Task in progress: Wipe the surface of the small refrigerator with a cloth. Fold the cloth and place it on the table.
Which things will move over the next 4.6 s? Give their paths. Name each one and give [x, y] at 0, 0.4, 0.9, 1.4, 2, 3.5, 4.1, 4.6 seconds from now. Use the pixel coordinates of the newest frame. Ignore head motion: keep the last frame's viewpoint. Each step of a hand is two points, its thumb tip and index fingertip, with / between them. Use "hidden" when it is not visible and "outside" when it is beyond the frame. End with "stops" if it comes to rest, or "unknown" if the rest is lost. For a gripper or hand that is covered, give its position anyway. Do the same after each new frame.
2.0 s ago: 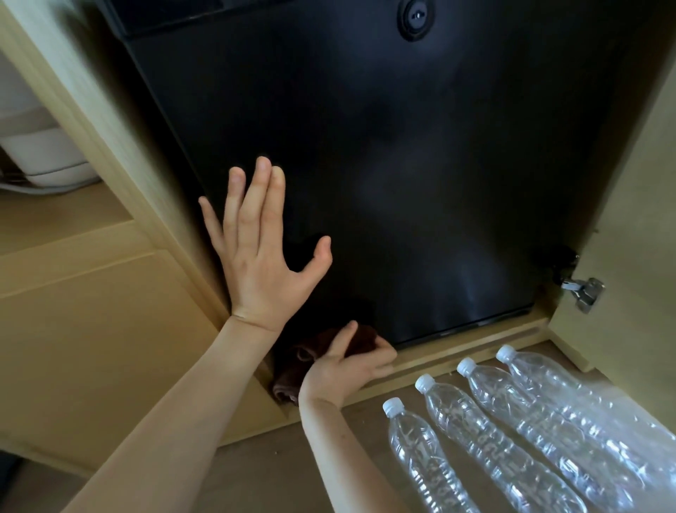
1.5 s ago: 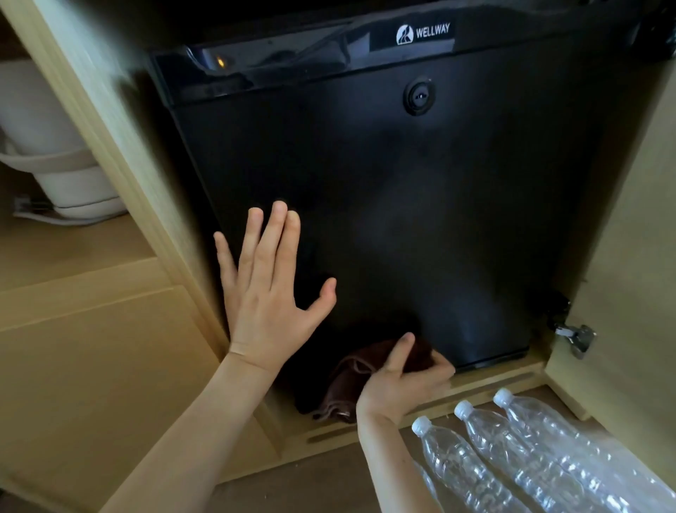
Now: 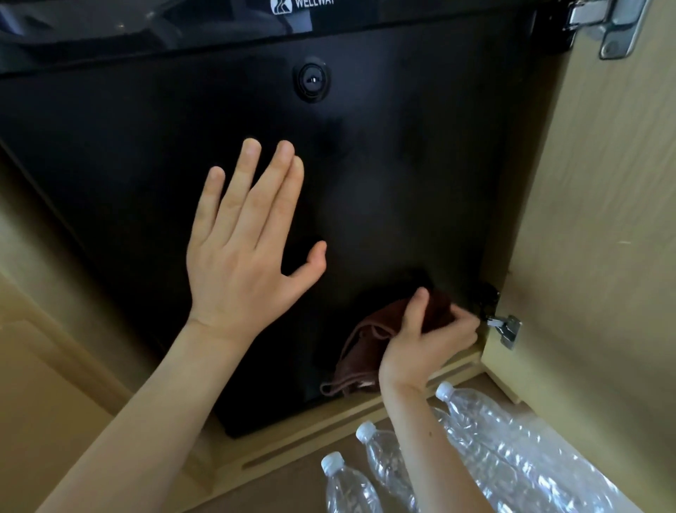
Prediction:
dark brown cloth: [378, 341] [363, 287] [387, 303] [373, 362] [314, 358] hidden hidden hidden
left hand: [308, 222]/[279, 154] [307, 223]/[277, 152] [299, 244]/[282, 179] [295, 253]/[283, 192] [261, 306]/[256, 251] unknown
right hand: [424, 291]/[442, 301] [387, 238]/[414, 247] [413, 258]/[436, 267] [427, 317]/[442, 330] [346, 309]/[367, 320] outside/[397, 441] unknown

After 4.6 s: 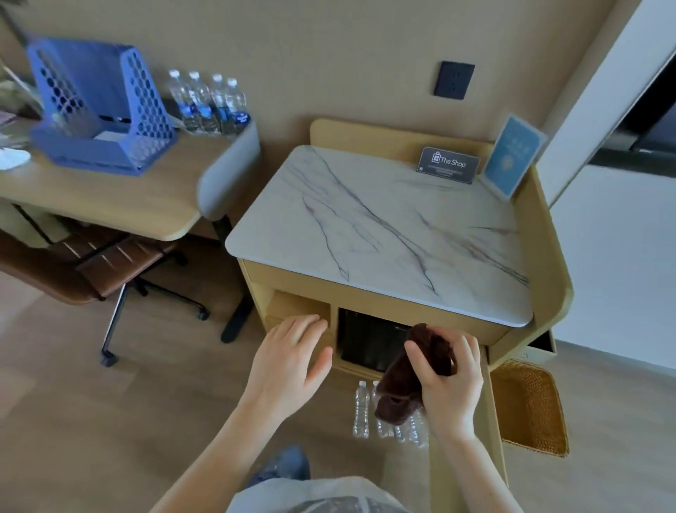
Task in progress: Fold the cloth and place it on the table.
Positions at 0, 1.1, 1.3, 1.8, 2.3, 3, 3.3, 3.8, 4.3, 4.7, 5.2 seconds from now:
dark brown cloth: [410, 374] [202, 259] [213, 245] [275, 160] [292, 153] [283, 183] [280, 174] [280, 142] [292, 182] [296, 188] [292, 179]
left hand: [327, 347]/[325, 328] [123, 230]/[135, 225] [153, 224]/[165, 222] [229, 146]/[235, 147] [269, 137]/[274, 142] [269, 151]/[275, 158] [268, 150]/[274, 158] [266, 128]/[272, 134] [274, 149]/[280, 156] [275, 154]/[280, 162] [268, 156]/[274, 163]
right hand: [407, 348]/[424, 335] [199, 234]/[219, 229] [212, 226]/[222, 215] [274, 141]/[286, 137] [294, 139]/[299, 131] [285, 166]/[301, 168] [285, 156]/[293, 159] [294, 124]/[295, 131] [310, 164]/[323, 161] [287, 186]/[290, 178] [296, 176]/[294, 179]

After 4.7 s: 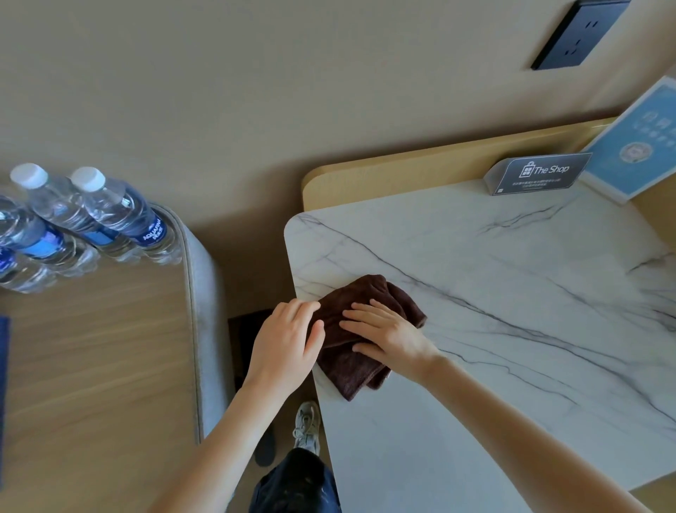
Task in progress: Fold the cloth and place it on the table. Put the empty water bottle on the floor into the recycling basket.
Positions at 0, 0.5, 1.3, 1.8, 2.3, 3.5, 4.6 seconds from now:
dark brown cloth: [361, 332] [363, 335] [360, 318] [335, 247] [344, 248] stops
left hand: [320, 319]/[319, 310] [313, 335]/[312, 324] [316, 336]/[312, 319] [296, 299]/[292, 287] [318, 301]/[313, 283] outside outside
right hand: [354, 345]/[343, 322] [388, 344]/[374, 340] [344, 337]/[335, 302] [316, 257]/[319, 233] [366, 286]/[370, 268] outside unknown

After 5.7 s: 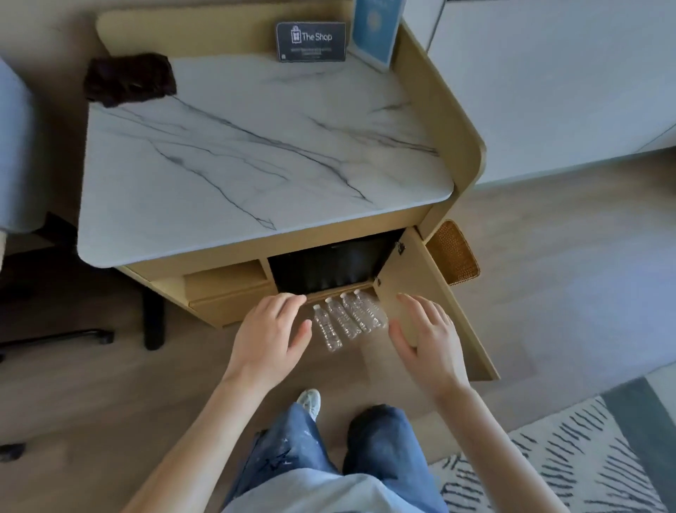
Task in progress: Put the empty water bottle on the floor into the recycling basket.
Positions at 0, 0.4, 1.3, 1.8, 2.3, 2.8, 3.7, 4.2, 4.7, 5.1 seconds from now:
empty clear plastic bottle: [327, 328] [327, 328] [327, 328] [325, 328] [322, 332] [310, 328] [393, 276] [522, 263] outside outside
empty clear plastic bottle: [342, 318] [342, 318] [342, 318] [339, 317] [340, 323] [344, 310] [469, 235] [637, 295] outside outside
left hand: [305, 319]/[301, 304] [350, 336]/[335, 326] [322, 335]/[317, 329] [330, 329]/[317, 320] [329, 335]/[319, 336] [322, 336]/[306, 330] [418, 292]/[378, 265] [545, 301]/[511, 250] outside outside
right hand: [393, 319]/[399, 299] [409, 302]/[405, 287] [343, 324]/[344, 315] [339, 327]/[340, 311] [339, 334]/[346, 318] [345, 327]/[352, 307] [456, 279]/[488, 235] [583, 327]/[672, 309] outside outside

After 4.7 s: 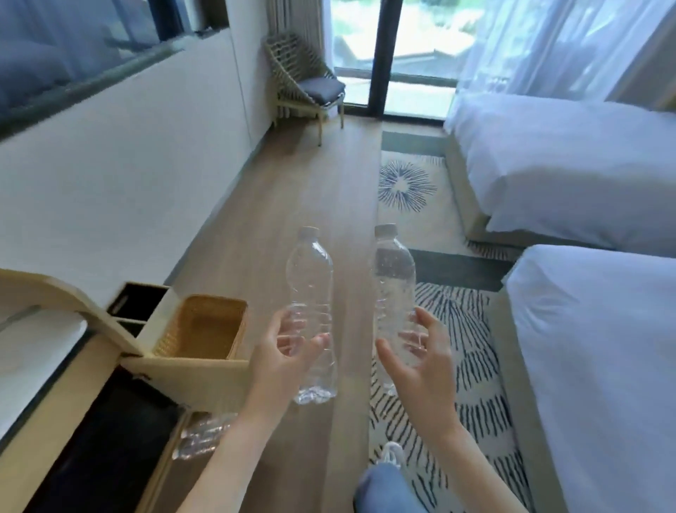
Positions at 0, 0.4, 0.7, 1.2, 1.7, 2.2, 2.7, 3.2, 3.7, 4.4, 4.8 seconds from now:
empty clear plastic bottle: [312, 315] [444, 243] [452, 202] [383, 132] [302, 114] [250, 118] [206, 190] [143, 262] [183, 349] [192, 370] [190, 362]
empty clear plastic bottle: [393, 308] [506, 247] [509, 196] [423, 124] [328, 96] [248, 100] [192, 157] [143, 240] [189, 331] [195, 355] [194, 345]
left hand: [334, 331]/[303, 303] [461, 256]/[433, 236] [466, 211]/[442, 197] [393, 134]/[377, 135] [310, 118]/[296, 113] [257, 121]/[244, 120] [212, 186]/[201, 201] [154, 257]/[140, 273] [191, 343]/[182, 359] [200, 364]/[193, 378] [195, 357]/[186, 373]
right hand: [376, 342]/[410, 307] [487, 269]/[518, 251] [496, 217]/[517, 201] [417, 140]/[431, 129] [329, 114]/[332, 97] [260, 113]/[249, 102] [207, 167]/[191, 157] [158, 247]/[149, 241] [201, 335]/[194, 329] [205, 360]/[201, 351] [202, 352]/[195, 343]

